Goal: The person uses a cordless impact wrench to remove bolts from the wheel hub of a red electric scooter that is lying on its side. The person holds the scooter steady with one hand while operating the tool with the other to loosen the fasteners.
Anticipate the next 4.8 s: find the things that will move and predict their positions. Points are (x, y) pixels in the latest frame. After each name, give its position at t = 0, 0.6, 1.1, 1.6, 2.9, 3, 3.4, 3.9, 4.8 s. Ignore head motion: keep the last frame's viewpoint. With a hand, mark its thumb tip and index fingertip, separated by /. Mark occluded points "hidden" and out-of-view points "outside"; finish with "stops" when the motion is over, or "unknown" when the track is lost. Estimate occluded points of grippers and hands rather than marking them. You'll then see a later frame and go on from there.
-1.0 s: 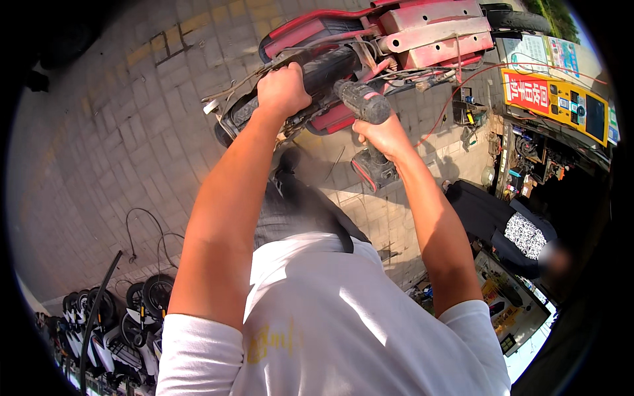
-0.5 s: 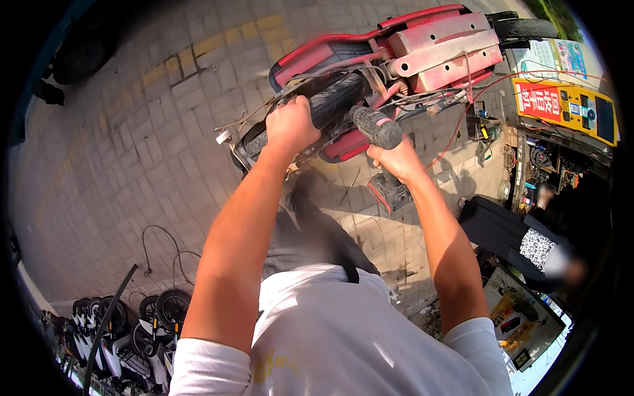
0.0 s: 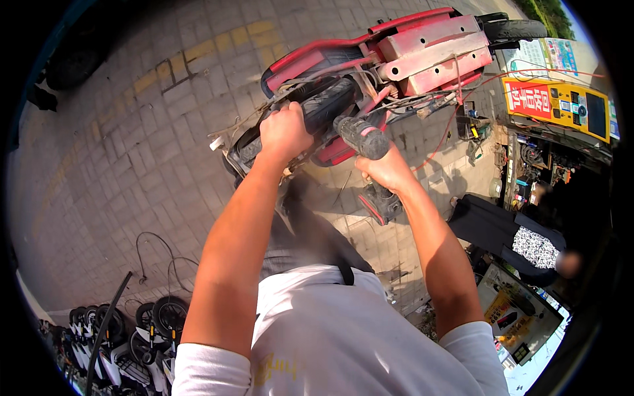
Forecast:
cordless impact wrench: (371, 158) (375, 156) (382, 150) (378, 148) (374, 148) (376, 146) (377, 167) (375, 201) (356, 167)
left hand: (304, 136)/(292, 117) (304, 134)/(293, 115) (305, 133)/(293, 115) (306, 132)/(294, 114) (302, 133)/(292, 115) (301, 133)/(290, 116) (300, 138)/(288, 118) (283, 158)/(264, 121) (301, 136)/(287, 114)
right hand: (359, 162)/(359, 156) (361, 159)/(358, 146) (366, 151)/(366, 140) (364, 150)/(365, 141) (361, 149)/(362, 145) (362, 147)/(363, 143) (365, 169)/(366, 161) (364, 203)/(368, 188) (344, 168)/(349, 145)

